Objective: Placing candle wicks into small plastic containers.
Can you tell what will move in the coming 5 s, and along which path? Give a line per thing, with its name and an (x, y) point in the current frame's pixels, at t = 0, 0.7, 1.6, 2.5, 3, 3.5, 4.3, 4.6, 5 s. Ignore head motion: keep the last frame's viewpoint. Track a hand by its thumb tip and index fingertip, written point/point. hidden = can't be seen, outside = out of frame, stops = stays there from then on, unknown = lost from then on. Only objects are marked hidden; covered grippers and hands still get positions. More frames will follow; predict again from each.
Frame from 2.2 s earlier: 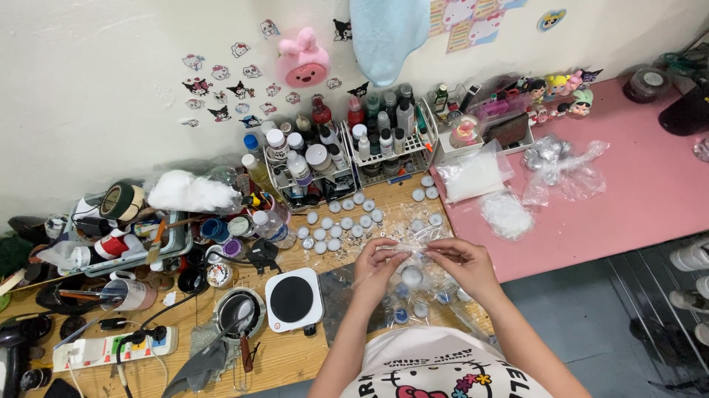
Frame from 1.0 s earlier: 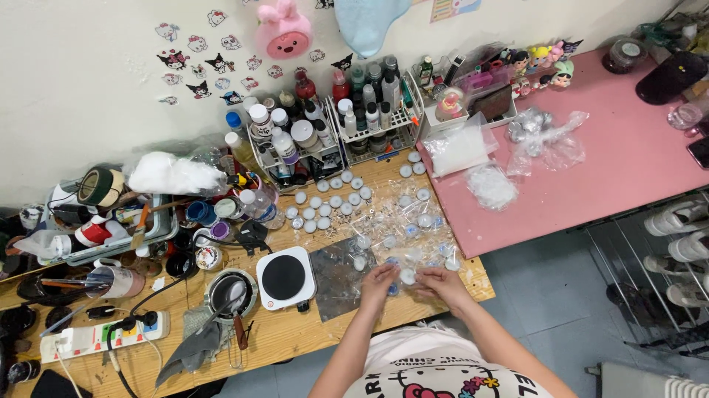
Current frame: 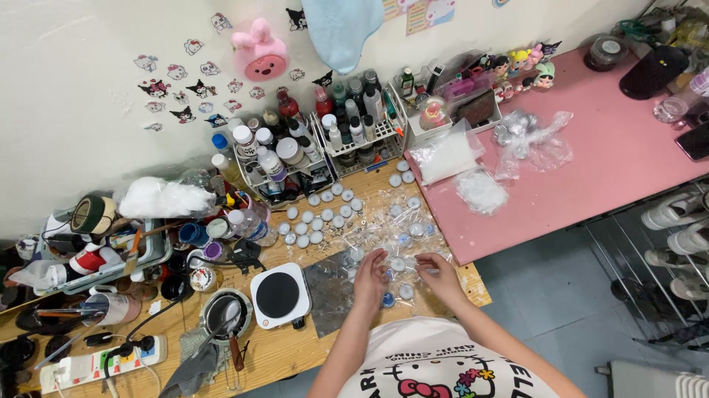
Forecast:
small clear pouch: hidden hidden hidden (482, 201) (495, 221) (458, 222) (399, 262) (395, 272) (392, 270)
left hand: (372, 256)/(380, 250) (395, 259)/(404, 258) (353, 322)/(333, 284) (364, 293)/(360, 278) (363, 274)/(363, 271) (401, 258)/(410, 258) (395, 250)/(398, 246) (389, 261)/(387, 260) (381, 260)/(384, 257)
right hand: (418, 268)/(418, 256) (392, 275)/(388, 264) (480, 205)/(488, 189) (484, 199)/(496, 206) (496, 196)/(497, 199) (460, 221)/(461, 212) (410, 248)/(404, 241) (404, 257)/(400, 252) (400, 251)/(396, 251)

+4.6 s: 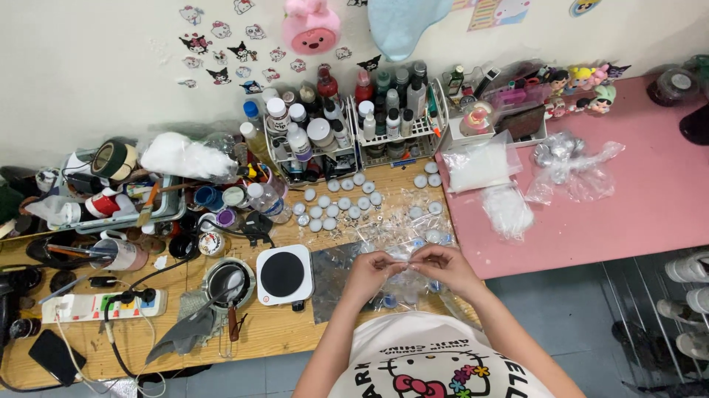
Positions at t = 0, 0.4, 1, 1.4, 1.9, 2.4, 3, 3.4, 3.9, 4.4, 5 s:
small clear pouch: (405, 279) (403, 276) (403, 275) (402, 273) (398, 272) (381, 248) (369, 247) (375, 243) (395, 256) (404, 254) (411, 261)
white tealight candle: (376, 198) (376, 198) (376, 198) (376, 198) (376, 198) (376, 198) (375, 199) (386, 205) (398, 245) (405, 249) (412, 262)
left hand: (402, 266)/(400, 265) (394, 265)/(397, 262) (401, 267)/(399, 259) (395, 260)/(393, 252) (392, 263)/(392, 256) (372, 257)/(374, 248) (359, 251)/(362, 241) (366, 246)/(369, 237) (388, 248)/(389, 234) (394, 250)/(395, 233) (402, 257)/(400, 239)
right hand: (418, 266)/(415, 260) (415, 258)/(410, 258) (410, 266)/(407, 260) (405, 255)/(401, 254) (400, 255)/(394, 248) (389, 243)/(388, 222) (375, 209)/(377, 192) (386, 220)/(387, 198) (401, 262)/(396, 233) (405, 266)/(406, 238) (411, 273)/(413, 250)

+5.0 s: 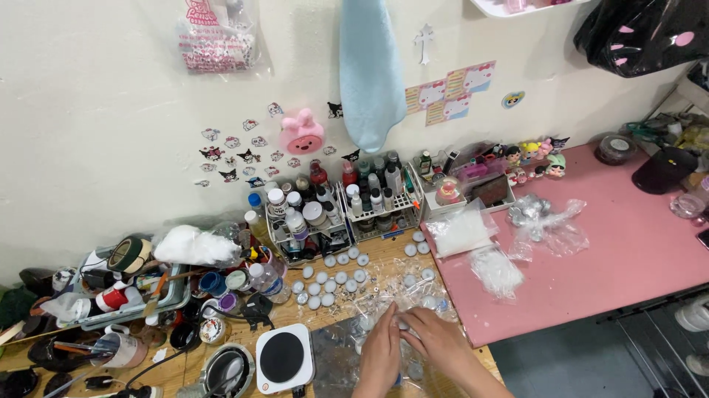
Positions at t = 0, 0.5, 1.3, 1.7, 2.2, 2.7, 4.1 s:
white tealight candle: (402, 325) (409, 328) (408, 341) (410, 336) (414, 337) (414, 334) (404, 338)
left hand: (393, 321)/(391, 305) (400, 323)/(400, 309) (397, 325)/(404, 318) (402, 320)/(409, 315) (409, 324)/(412, 317) (401, 321)/(408, 318) (391, 315)/(402, 318)
right hand: (404, 337)/(403, 313) (409, 337)/(414, 317) (407, 328)/(413, 314) (419, 319)/(417, 319) (426, 328)/(426, 320) (427, 325)/(433, 309) (422, 319)/(420, 305)

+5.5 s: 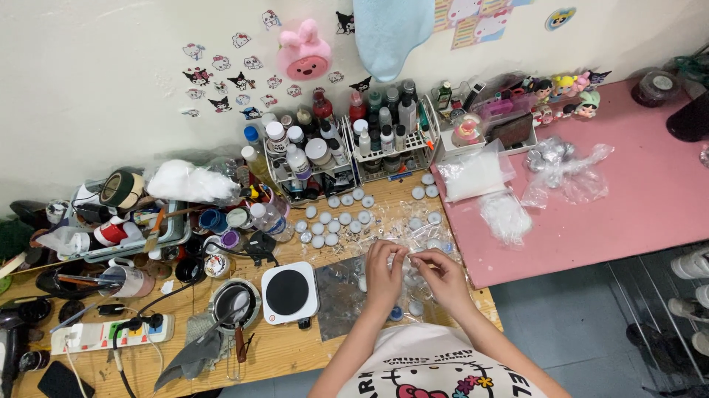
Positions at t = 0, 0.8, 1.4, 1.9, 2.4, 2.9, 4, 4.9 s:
left hand: (405, 251)/(402, 252) (404, 250)/(405, 247) (405, 254)/(406, 254) (408, 256)/(406, 251) (407, 253)/(406, 252) (398, 244)/(398, 247) (416, 254)/(414, 249) (360, 233)/(368, 235)
right hand: (417, 264)/(413, 258) (416, 264)/(411, 257) (416, 266)/(412, 258) (420, 262)/(415, 256) (418, 262)/(413, 254) (421, 260)/(417, 255) (423, 259)/(418, 253) (431, 255)/(428, 247)

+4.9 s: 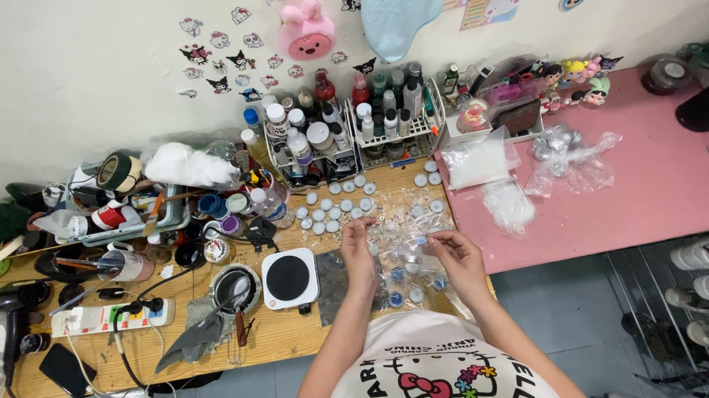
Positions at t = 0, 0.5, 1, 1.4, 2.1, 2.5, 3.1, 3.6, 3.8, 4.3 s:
small clear pouch: (408, 245) (412, 247) (420, 245) (416, 241) (415, 239) (417, 238) (418, 236) (414, 239) (410, 238) (416, 230)
white tealight candle: (410, 254) (413, 258) (418, 257) (414, 248) (414, 248) (415, 245) (417, 243) (412, 244) (407, 245) (418, 229)
left hand: (361, 222)/(369, 224) (390, 237)/(386, 226) (406, 243)/(409, 235) (402, 237)/(401, 231) (399, 236)/(398, 223) (395, 236)/(401, 230) (413, 242)/(410, 226) (401, 236)/(404, 229) (388, 236)/(395, 233) (393, 237)/(405, 235)
right hand: (433, 245)/(430, 237) (437, 238)/(434, 231) (445, 234)/(442, 228) (438, 236)/(431, 227) (443, 232)/(435, 224) (449, 231)/(439, 228) (432, 241)/(437, 224) (432, 238)/(430, 226) (429, 239)/(429, 228) (424, 250)/(425, 233)

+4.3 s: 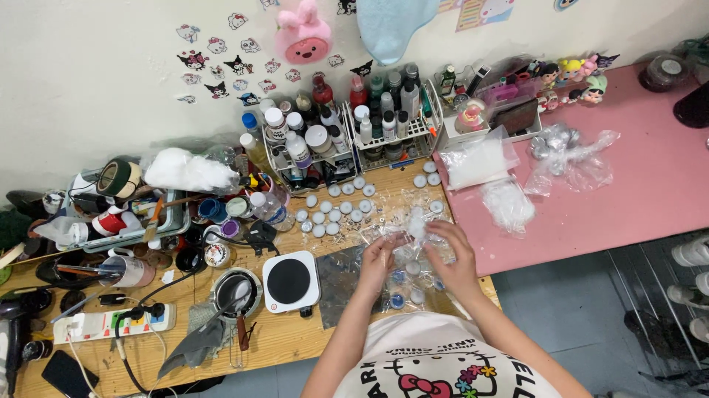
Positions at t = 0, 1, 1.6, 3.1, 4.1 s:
small clear pouch: (413, 230) (435, 259) (433, 253) (446, 252) (412, 249)
white tealight candle: (415, 229) (433, 264) (436, 256) (444, 256) (412, 253)
left hand: (391, 238)/(402, 235) (381, 263)/(389, 262) (385, 275)/(389, 275) (441, 238)/(445, 244) (398, 260)/(402, 255)
right hand: (421, 250)/(422, 233) (466, 248)/(466, 248) (449, 250)/(456, 246) (469, 252)/(468, 240) (425, 258)/(427, 236)

